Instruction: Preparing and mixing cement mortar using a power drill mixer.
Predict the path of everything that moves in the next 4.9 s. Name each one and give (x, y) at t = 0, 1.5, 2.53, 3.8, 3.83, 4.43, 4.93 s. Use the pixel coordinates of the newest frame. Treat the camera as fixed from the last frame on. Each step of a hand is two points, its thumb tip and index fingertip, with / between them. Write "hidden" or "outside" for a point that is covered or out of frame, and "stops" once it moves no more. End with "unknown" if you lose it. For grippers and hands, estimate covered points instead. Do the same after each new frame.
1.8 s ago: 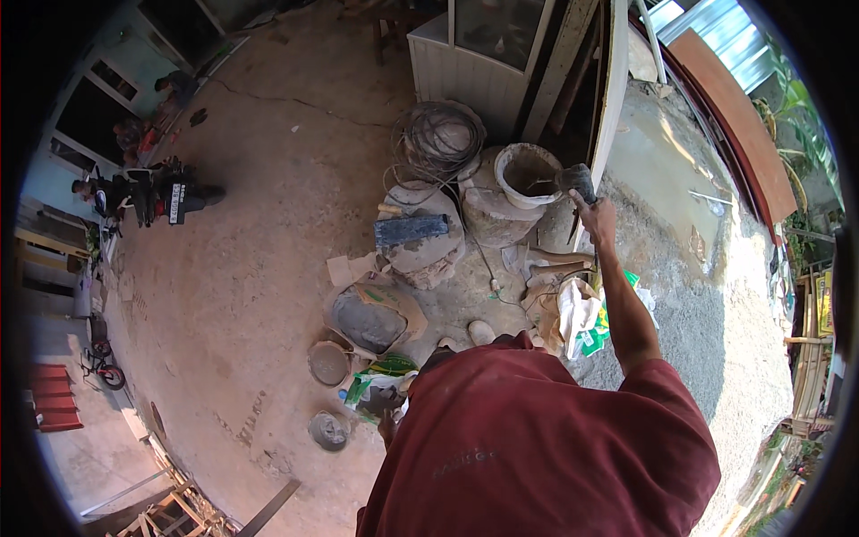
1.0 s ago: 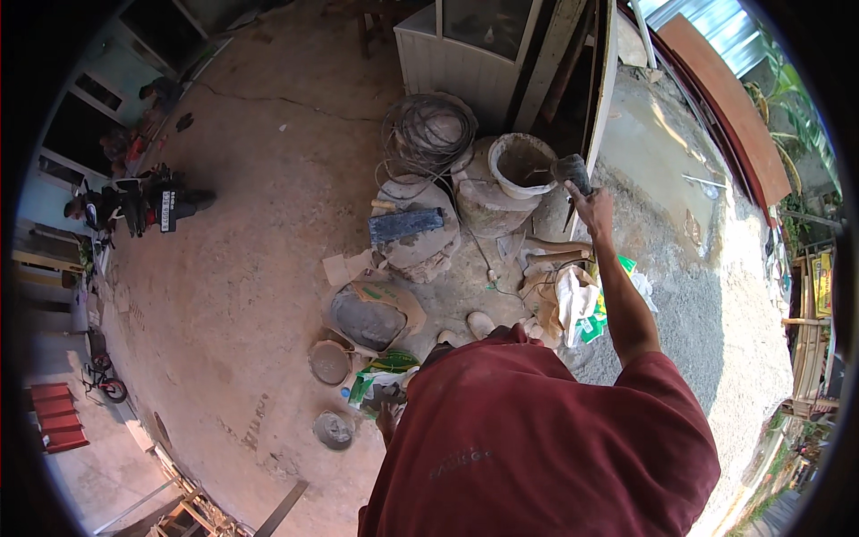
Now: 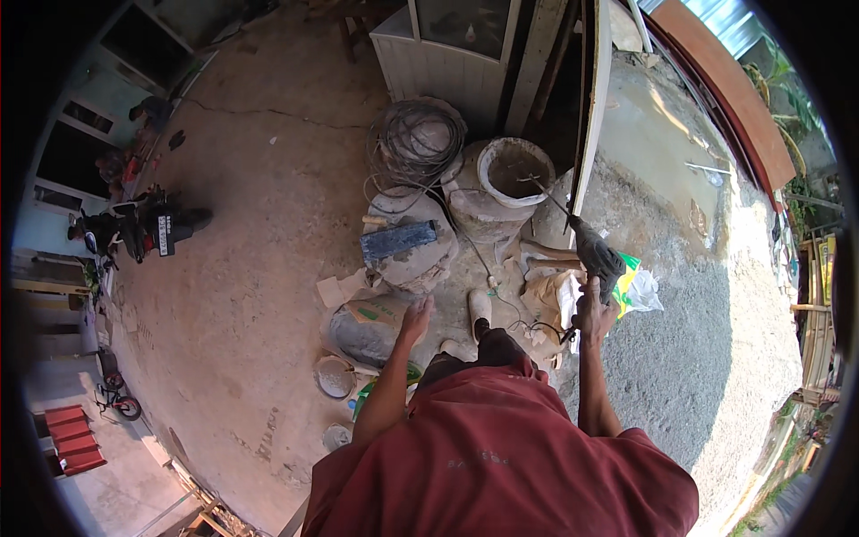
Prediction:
power drill with mixing paddle: (597, 255) (609, 308) (636, 328) (646, 304) (645, 307) (604, 318) (532, 220)
white cement-stained bucket: (517, 172) (383, 275) (693, 110) (728, 114) (728, 121) (444, 394) (370, 384)
left hand: (429, 300)/(430, 306) (358, 325)/(351, 317) (689, 84)/(676, 70) (726, 116)/(711, 100) (721, 118)/(706, 103) (392, 402)/(369, 389) (369, 432)/(361, 424)
right hand: (598, 278)/(587, 288) (611, 337)/(589, 337) (622, 342)/(609, 356) (636, 317)/(624, 323) (634, 320)/(623, 325) (603, 316)/(581, 319) (547, 233)/(525, 229)

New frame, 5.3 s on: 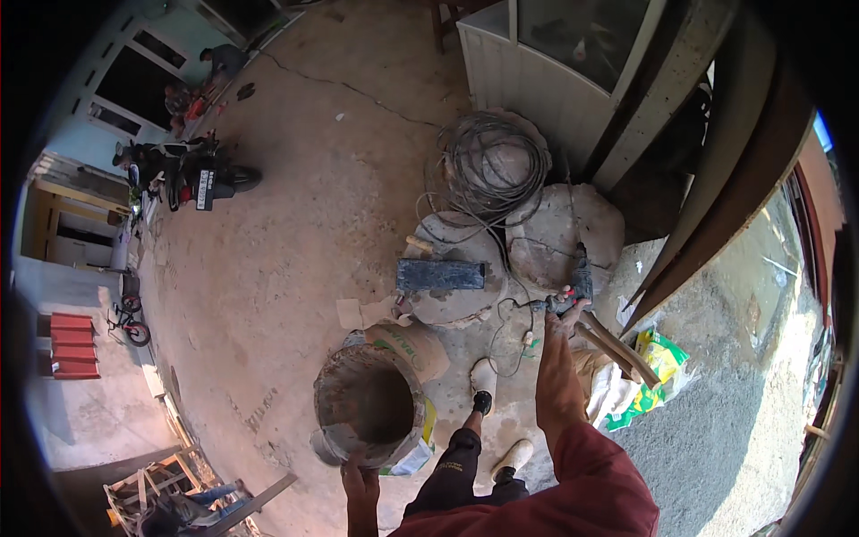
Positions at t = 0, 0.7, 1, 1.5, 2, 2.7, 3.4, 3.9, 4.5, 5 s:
white cement-stained bucket: (368, 405) (384, 455) outside outside outside outside outside outside outside outside
left hand: (362, 456)/(351, 439) (396, 500)/(387, 490) outside outside outside outside outside outside outside outside
right hand: (594, 298)/(572, 289) (577, 301)/(575, 312) (542, 376)/(546, 371) (431, 429)/(432, 415) (373, 527)/(372, 518) outside outside outside outside outside

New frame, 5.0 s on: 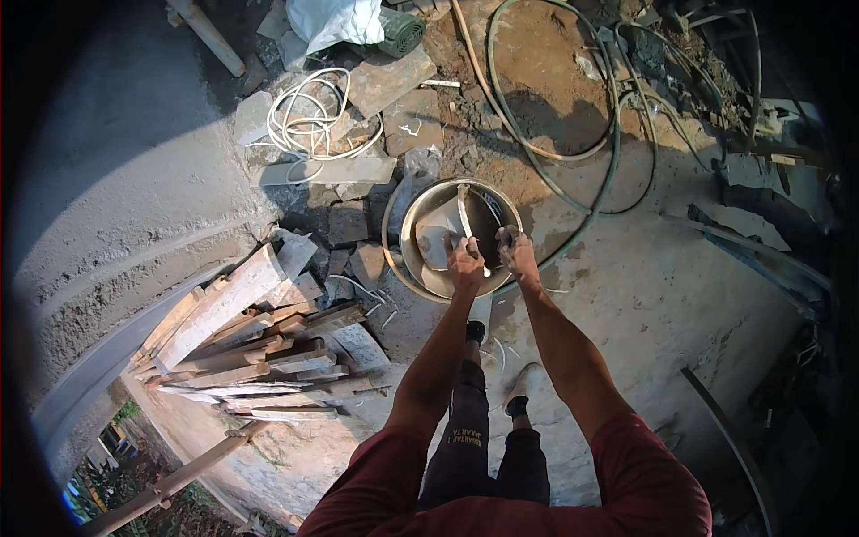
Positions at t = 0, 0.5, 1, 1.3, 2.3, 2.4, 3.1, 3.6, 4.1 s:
white cement-stained bucket: (459, 235) (453, 242) (557, 378) (646, 488) outside outside outside (618, 513) (627, 492)
left hand: (473, 237)/(469, 244) (410, 263)/(407, 267) (395, 327)/(392, 315) (472, 382)/(463, 370) (680, 446)/(687, 437) (678, 459)/(687, 450) (633, 504)/(633, 498) (621, 524)/(622, 518) (616, 526)/(620, 521)
right hand: (500, 232)/(499, 236) (461, 259)/(454, 255) (552, 399)/(546, 395) (628, 495)/(618, 491) outside outside outside (613, 516)/(610, 514) (623, 492)/(622, 490)

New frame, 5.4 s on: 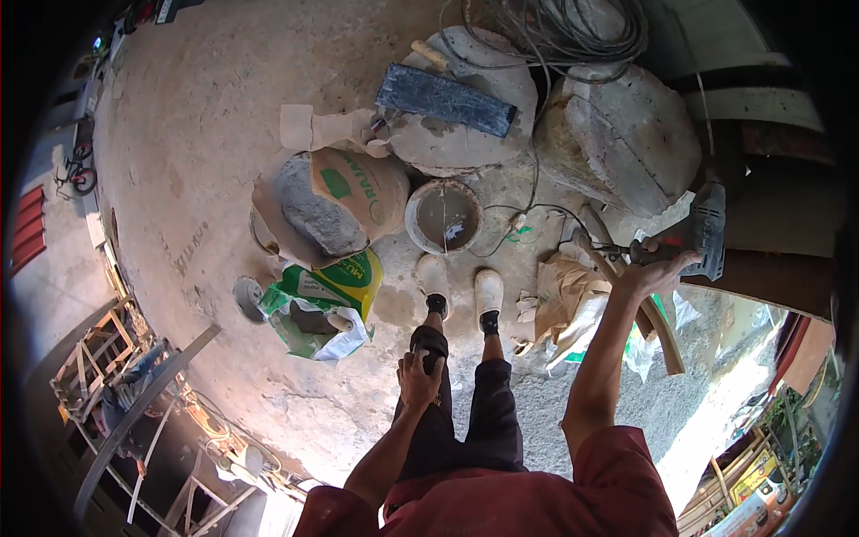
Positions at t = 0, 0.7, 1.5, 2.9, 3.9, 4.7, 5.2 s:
power drill with mixing paddle: (706, 228) (606, 275) (461, 157) (476, 149) stops
left hand: (441, 360)/(426, 353) (450, 352)/(430, 340) (442, 358)/(423, 348) (366, 383)/(367, 379) (389, 445)/(408, 439) (399, 466)/(404, 460) (344, 448)/(348, 442)
right hand: (699, 258)/(668, 243) (615, 315)/(635, 316) (480, 161)/(464, 131) (578, 390)/(580, 385) (611, 290)/(608, 289) (371, 321)/(377, 317) (319, 379)/(320, 366)

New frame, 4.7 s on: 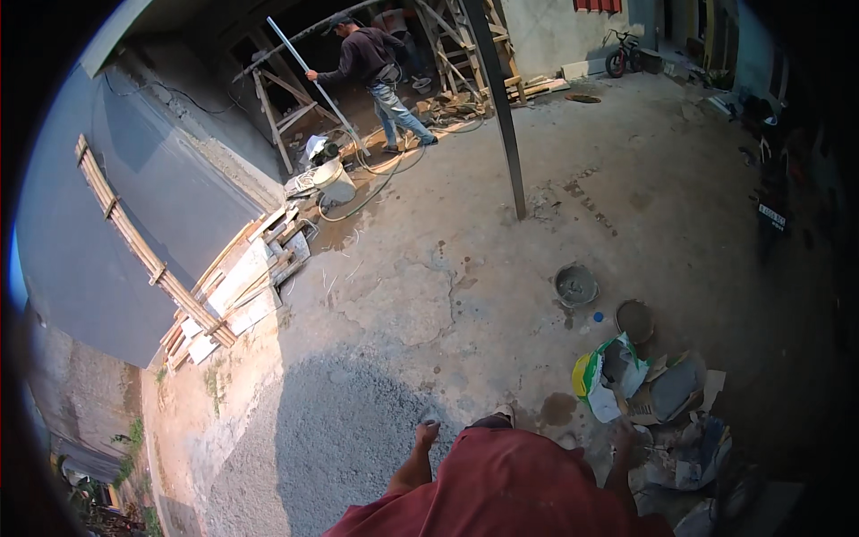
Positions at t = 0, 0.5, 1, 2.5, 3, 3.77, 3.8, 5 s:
small grey bucket with mortar: (574, 285) (574, 285) (574, 285) (557, 345) (538, 461) (568, 472) (568, 472) (578, 470)
left hand: (441, 422)/(437, 422) (470, 370)/(464, 369) (529, 350)/(523, 325) (517, 320)/(519, 303) (518, 402)/(539, 379) (520, 462)/(541, 443) (520, 463)/(540, 443) (540, 497)/(536, 472)
right hand: (616, 422)/(614, 424) (590, 384)/(593, 383) (589, 315)/(592, 319) (549, 344)/(545, 357) (545, 455)/(535, 462) (554, 471)/(558, 473) (556, 471)/(556, 474) (566, 455)/(568, 461)

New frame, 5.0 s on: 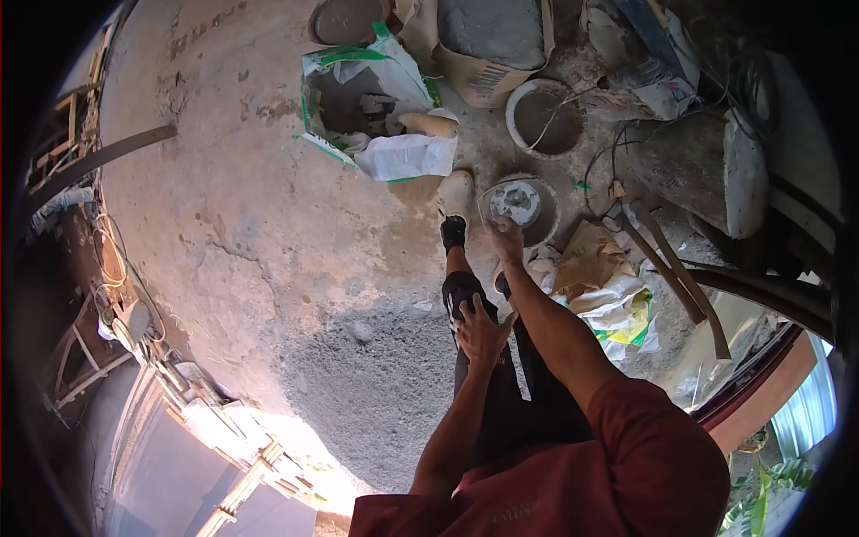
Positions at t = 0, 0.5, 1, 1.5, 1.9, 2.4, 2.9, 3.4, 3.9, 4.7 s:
small grey bucket with mortar: (519, 211) (514, 209) (469, 241) (216, 345) (182, 352) (195, 386) (172, 387) (134, 378) (133, 361) (143, 354)
left hand: (511, 318)/(471, 296) (467, 337)/(436, 335) (425, 327)/(406, 322) (227, 351)/(247, 320) (186, 374)/(201, 355) (217, 388)/(217, 386) (197, 399)/(198, 391) (158, 399)/(157, 386) (147, 368)/(145, 359) (150, 360)/(147, 348)
right hand: (482, 219)/(495, 215) (483, 214)/(490, 195) (505, 237)/(516, 251) (218, 374)/(249, 362) (159, 250)/(169, 233) (178, 78)/(189, 77) (121, 166)/(125, 159) (66, 280)/(68, 274) (111, 328)/(113, 328) (134, 339)/(134, 338)

